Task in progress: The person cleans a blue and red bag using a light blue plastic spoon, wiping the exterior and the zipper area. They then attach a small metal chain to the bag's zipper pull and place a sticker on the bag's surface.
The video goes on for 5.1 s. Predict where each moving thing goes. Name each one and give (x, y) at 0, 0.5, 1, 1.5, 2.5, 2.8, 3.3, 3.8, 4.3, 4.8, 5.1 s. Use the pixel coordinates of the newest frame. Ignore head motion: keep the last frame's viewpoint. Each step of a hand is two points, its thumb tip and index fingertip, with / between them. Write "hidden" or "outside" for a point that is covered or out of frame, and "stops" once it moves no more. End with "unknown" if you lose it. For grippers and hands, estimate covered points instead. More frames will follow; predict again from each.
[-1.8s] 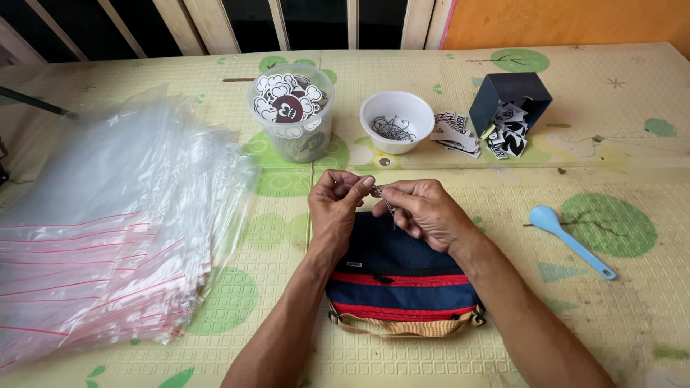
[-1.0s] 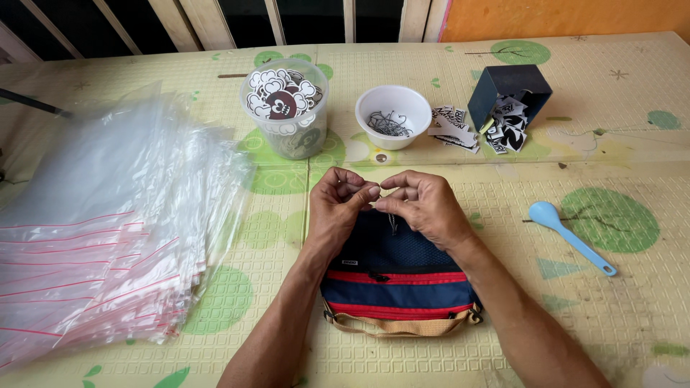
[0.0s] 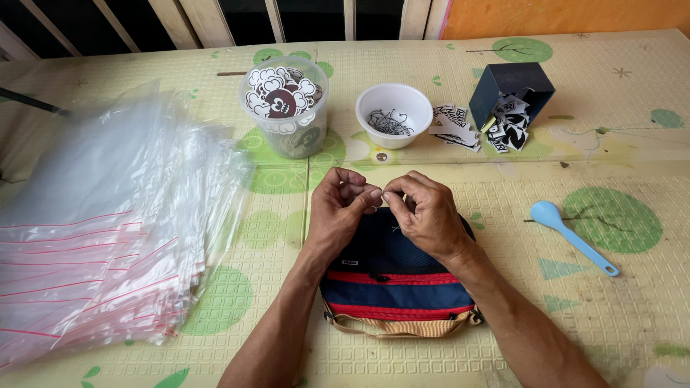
small metal chain bunch: (386, 205) (382, 199) (381, 196) (386, 200) hidden hidden (466, 350) (468, 344) (468, 317) (456, 315) (456, 318)
left hand: (379, 189)/(363, 182) (376, 188)/(360, 183) (376, 188)/(361, 184) (381, 189)/(364, 185) (429, 324)/(438, 307) (442, 326)/(441, 317) (453, 344)/(445, 336) (444, 325)/(442, 322) (438, 313)/(427, 299) (445, 316)/(451, 311) (448, 318)/(446, 321)
right hand: (389, 191)/(385, 195) (385, 193)/(379, 195) (379, 195)/(377, 192) (389, 193)/(390, 198) (470, 348)/(463, 345) (472, 357)/(461, 352) (477, 354)/(471, 351) (479, 352)/(474, 349) (477, 323)/(472, 320) (465, 316)/(461, 317) (465, 317)/(460, 319)

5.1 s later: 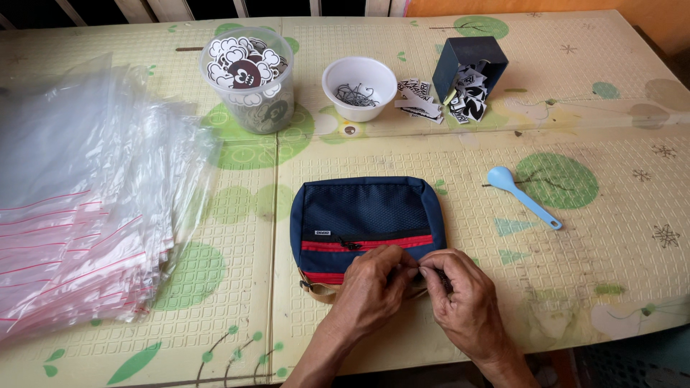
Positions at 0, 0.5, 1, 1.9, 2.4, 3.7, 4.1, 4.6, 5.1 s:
small metal chain bunch: (419, 268) (417, 269) (434, 277) hidden hidden (426, 282) stops
left hand: (412, 270)/(411, 272) (408, 267)/(409, 270) (393, 267)/(394, 250) (404, 265)/(399, 247) (396, 271)/(400, 242) (396, 263)/(396, 253) (395, 261)/(394, 251) (391, 266)/(392, 250) (389, 266)/(389, 250)
right hand: (427, 267)/(423, 269) (421, 271)/(418, 267) (422, 269)/(423, 270) (418, 264)/(422, 267) (416, 264)/(418, 268) (413, 268)/(415, 272) (411, 268)/(414, 271) (408, 266)/(410, 267) (408, 267)/(408, 262)

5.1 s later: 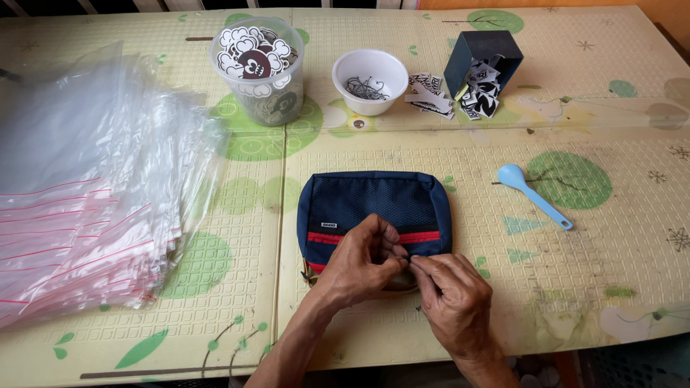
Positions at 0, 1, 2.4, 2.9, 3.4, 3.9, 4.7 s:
small metal chain bunch: (432, 278) (437, 281) (451, 278) (459, 279) (460, 282) (445, 274) (442, 273)
left hand: (394, 261)/(395, 244) (410, 261)/(400, 251) (409, 262)/(417, 263) (409, 272)/(419, 257) (428, 282)/(432, 276) (431, 269)/(427, 272) (418, 260)/(415, 270)
right hand: (414, 262)/(414, 257) (418, 266)/(419, 255) (445, 275)/(445, 270) (450, 274)/(452, 269) (445, 276)/(445, 270) (456, 271)/(443, 268) (429, 275)/(428, 261)

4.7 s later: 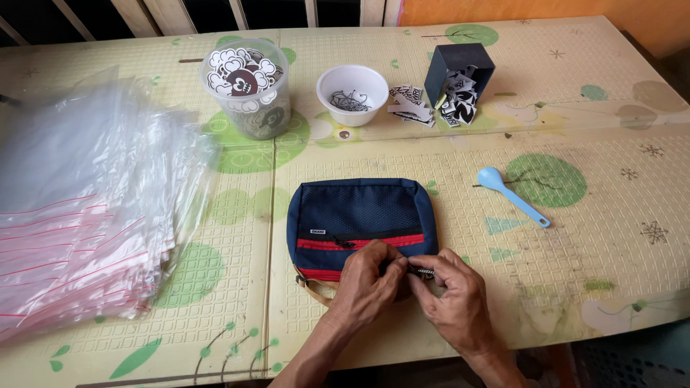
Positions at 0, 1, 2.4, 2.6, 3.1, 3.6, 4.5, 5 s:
left hand: (401, 261)/(398, 270) (402, 262)/(396, 256) (401, 262)/(394, 253) (402, 264)/(391, 251) (400, 264)/(390, 250) (397, 258)/(389, 247) (241, 76)/(221, 44) (239, 77)/(216, 53)

